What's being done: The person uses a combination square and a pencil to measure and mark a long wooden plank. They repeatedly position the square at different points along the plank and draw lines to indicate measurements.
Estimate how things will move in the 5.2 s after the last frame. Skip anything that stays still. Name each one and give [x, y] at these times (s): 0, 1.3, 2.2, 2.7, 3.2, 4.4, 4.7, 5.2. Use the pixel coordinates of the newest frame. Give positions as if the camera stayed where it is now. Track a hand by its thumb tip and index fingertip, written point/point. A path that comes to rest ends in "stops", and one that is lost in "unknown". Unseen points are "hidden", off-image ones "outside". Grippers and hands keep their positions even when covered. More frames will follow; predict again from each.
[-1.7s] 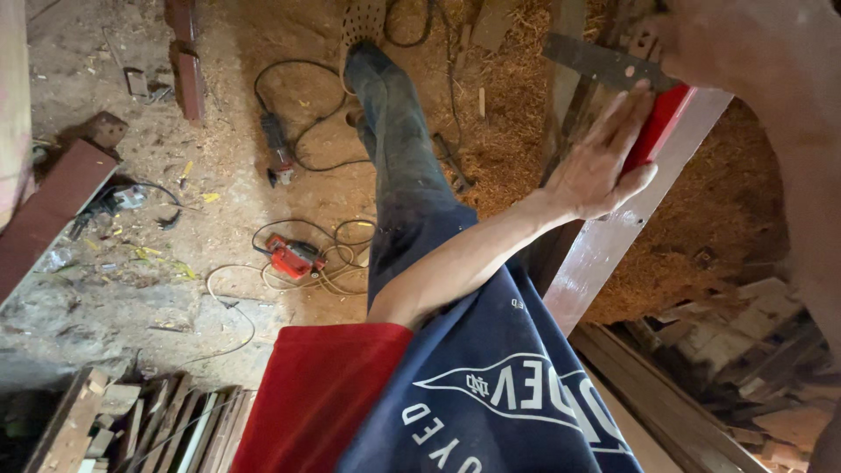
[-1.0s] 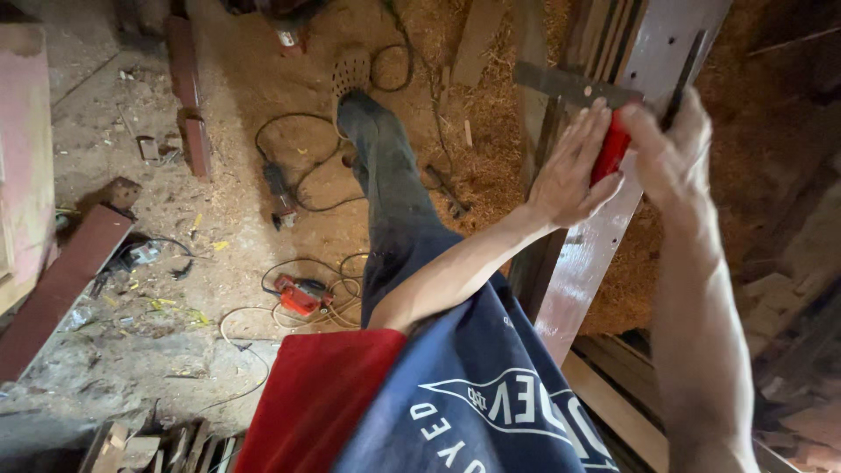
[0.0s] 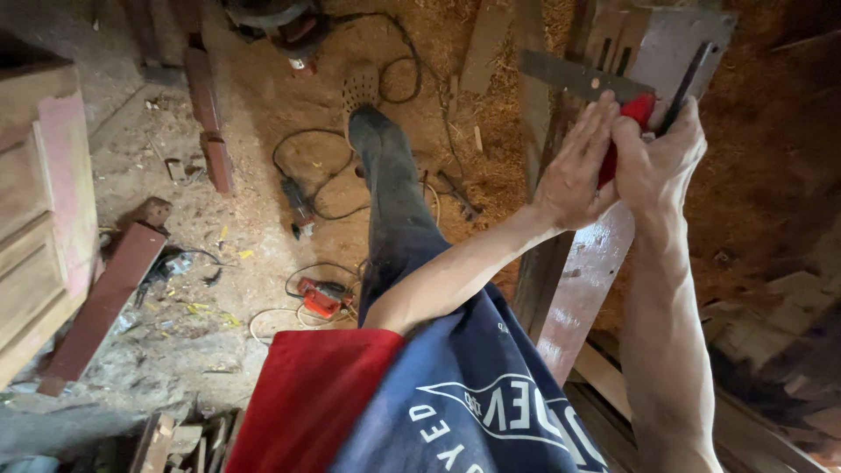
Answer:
red-handled metal square: [612, 92] [520, 257] [629, 177] [634, 180] [638, 175] [625, 179] [624, 174] [644, 172]
black pencil: [686, 87] [599, 303] [667, 251] [692, 225] [676, 211] [663, 186] [695, 187] [690, 215]
left hand: [627, 175]/[607, 101] [533, 289]/[514, 263] [575, 203]/[555, 191] [583, 204]/[559, 191] [580, 202]/[560, 190] [581, 202]/[560, 195] [578, 199]/[558, 189] [580, 197]/[557, 184]
right hand: [630, 120]/[645, 115] [568, 302]/[575, 310] [631, 248]/[621, 251] [701, 223]/[660, 211] [670, 198]/[657, 190] [668, 164]/[664, 164] [668, 177]/[658, 175] [681, 200]/[665, 199]

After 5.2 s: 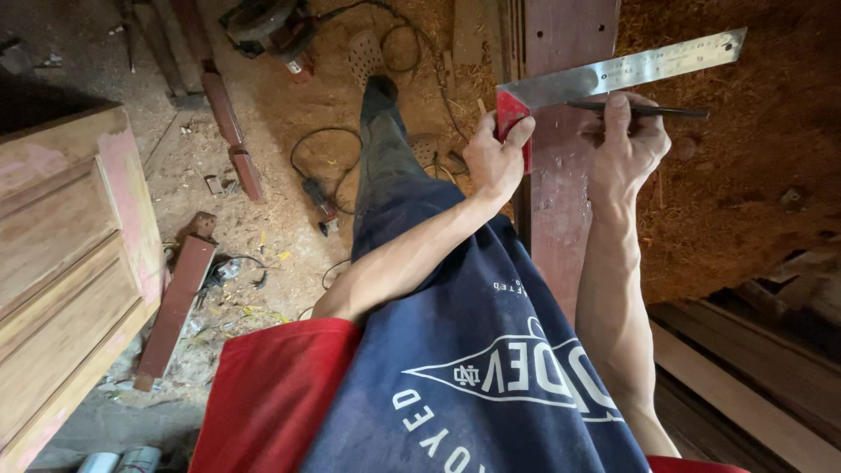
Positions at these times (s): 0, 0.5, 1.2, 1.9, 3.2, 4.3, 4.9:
red-handled metal square: [594, 79] [591, 77] [571, 80] [589, 80] [580, 213] [489, 22] outside
black pencil: [640, 109] [631, 98] [620, 71] [711, 43] [653, 233] [561, 160] [550, 138]
left hand: [531, 120]/[511, 114] [530, 116]/[507, 114] [530, 118]/[507, 112] [526, 117]/[504, 116] [529, 224]/[517, 212] outside outside
right hand: [622, 93]/[614, 100] [610, 85]/[603, 89] [595, 59]/[590, 65] [666, 31]/[657, 36] [648, 212]/[631, 211] [532, 106]/[538, 130] [535, 87]/[527, 112]

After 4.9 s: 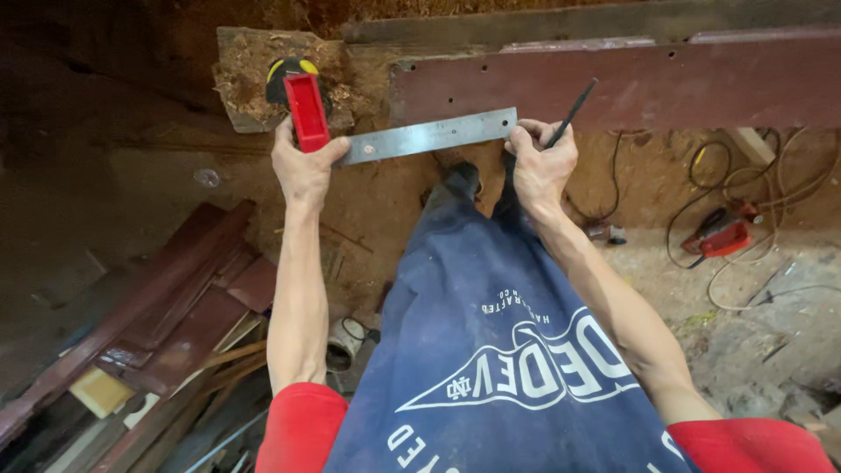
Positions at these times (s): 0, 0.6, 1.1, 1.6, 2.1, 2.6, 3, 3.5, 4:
black pencil: [570, 114] [565, 114] [563, 112] [563, 114] [561, 115] [561, 115] [551, 92] [462, 97] [462, 94]
left hand: [347, 141]/[307, 113] [343, 125]/[301, 96] [344, 126]/[300, 95] [344, 124]/[303, 94] [342, 119]/[299, 88] [343, 120]/[300, 88] [345, 121]/[298, 91] [348, 118]/[301, 95] [352, 121]/[303, 98]
right hand: [518, 126]/[537, 136] [513, 126]/[534, 137] [510, 125]/[537, 135] [509, 127]/[535, 138] [510, 127]/[534, 141] [511, 127]/[533, 139] [512, 105]/[498, 116] [417, 108]/[418, 98] [419, 108]/[420, 103]

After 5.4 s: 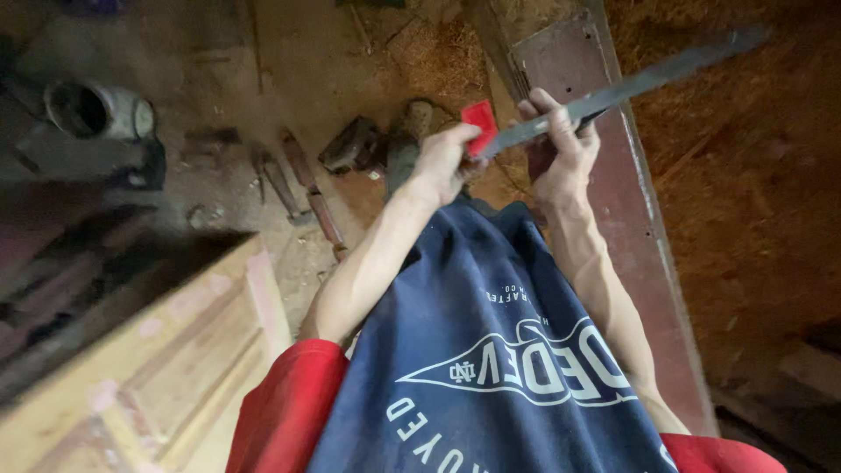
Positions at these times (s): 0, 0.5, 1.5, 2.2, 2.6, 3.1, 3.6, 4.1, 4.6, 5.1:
red-handled metal square: [578, 109] [567, 99] [566, 54] [536, 66] [553, 63] [422, 80] [489, 112] [504, 78] [506, 80] [512, 85]
black pencil: [587, 118] [633, 80] [606, 93] [582, 28] [597, 28] [606, 79] [566, 88] [550, 53] [554, 55] [623, 55]
left hand: [470, 125]/[478, 131] [527, 139]/[516, 126] [522, 105]/[511, 109] [521, 105]/[510, 109] [521, 108]/[511, 114] [450, 114]/[436, 112] [554, 156]/[510, 124] [562, 131]/[506, 89] [565, 135]/[515, 89] [562, 134]/[512, 100]
right hand: [557, 115]/[556, 110] [606, 67]/[586, 89] [588, 78]/[580, 81] [543, 42]/[547, 43] [565, 31]/[573, 30] [559, 89]/[536, 99] [526, 121]/[541, 107] [535, 93]/[540, 77] [534, 98]/[542, 84] [584, 80]/[603, 80]

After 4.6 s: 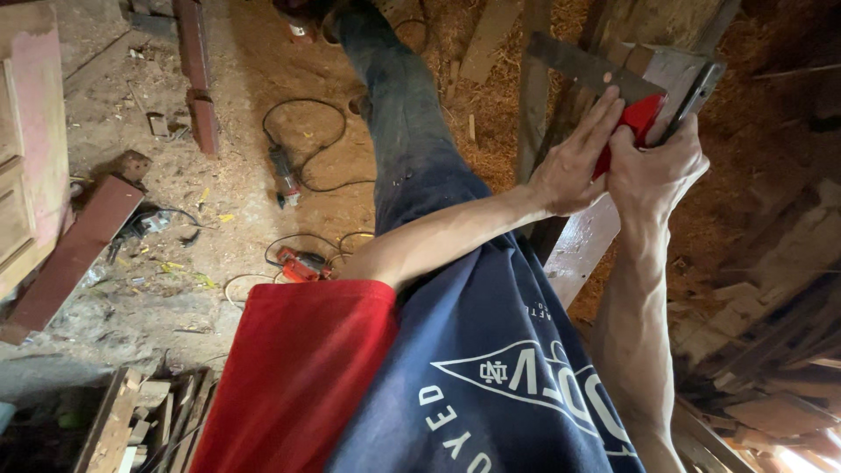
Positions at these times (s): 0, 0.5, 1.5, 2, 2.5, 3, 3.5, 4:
red-handled metal square: [615, 81] [616, 91] [612, 91] [625, 133] [501, 329] [448, 334] [466, 347] [479, 358]
black pencil: [689, 101] [715, 136] [697, 131] [687, 238] [493, 316] [446, 336] [465, 351] [478, 360]
pair of long reddish-brown wooden planks: [581, 250] [581, 250] [581, 250] [581, 250] [581, 250] [581, 250] [526, 306] [535, 303]
left hand: [621, 172]/[616, 98] [629, 176]/[599, 103] [615, 171]/[602, 95] [559, 229]/[594, 198] [473, 241]/[518, 278] [482, 286]/[499, 316] [493, 287]/[503, 312] [503, 280]/[512, 309]
right hand: [633, 125]/[651, 117] [673, 135]/[675, 141] [648, 132]/[659, 151] [665, 236]/[632, 223] [512, 328]/[503, 317] [461, 339]/[454, 318] [494, 339]/[481, 325] [505, 350]/[493, 336]

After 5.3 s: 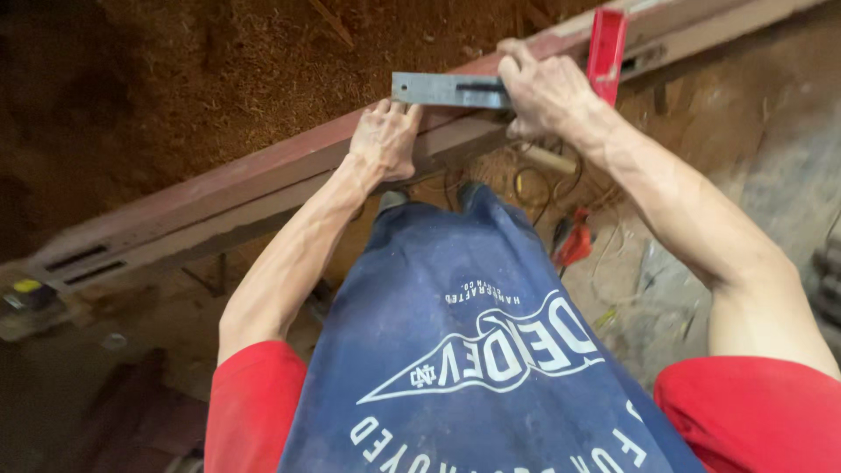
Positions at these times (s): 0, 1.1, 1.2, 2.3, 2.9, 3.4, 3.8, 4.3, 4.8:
red-handled metal square: [497, 92] [514, 67] [513, 67] [488, 34] [490, 11] [480, 32] [473, 65] outside [295, 68]
black pencil: [480, 87] [499, 59] [497, 61] [481, 26] [475, 7] [464, 27] [454, 64] outside [268, 32]
pair of long reddish-brown wooden planks: [434, 134] [461, 119] [459, 119] [470, 106] [460, 104] [451, 124] [443, 150] [390, 116] [390, 116]
left hand: [398, 161]/[410, 106] [436, 125]/[432, 85] [436, 127]/[432, 86] [454, 113]/[424, 73] [439, 145]/[421, 52] [427, 164]/[414, 78] [427, 192]/[413, 107] [460, 153]/[425, 86] [369, 152]/[314, 119]
right hand: [515, 123]/[521, 72] [534, 98]/[529, 44] [534, 88]/[529, 48] [527, 68]/[510, 49] [479, 46]/[503, 24] [465, 61]/[499, 35] [459, 89]/[488, 63] outside outside/[284, 48]

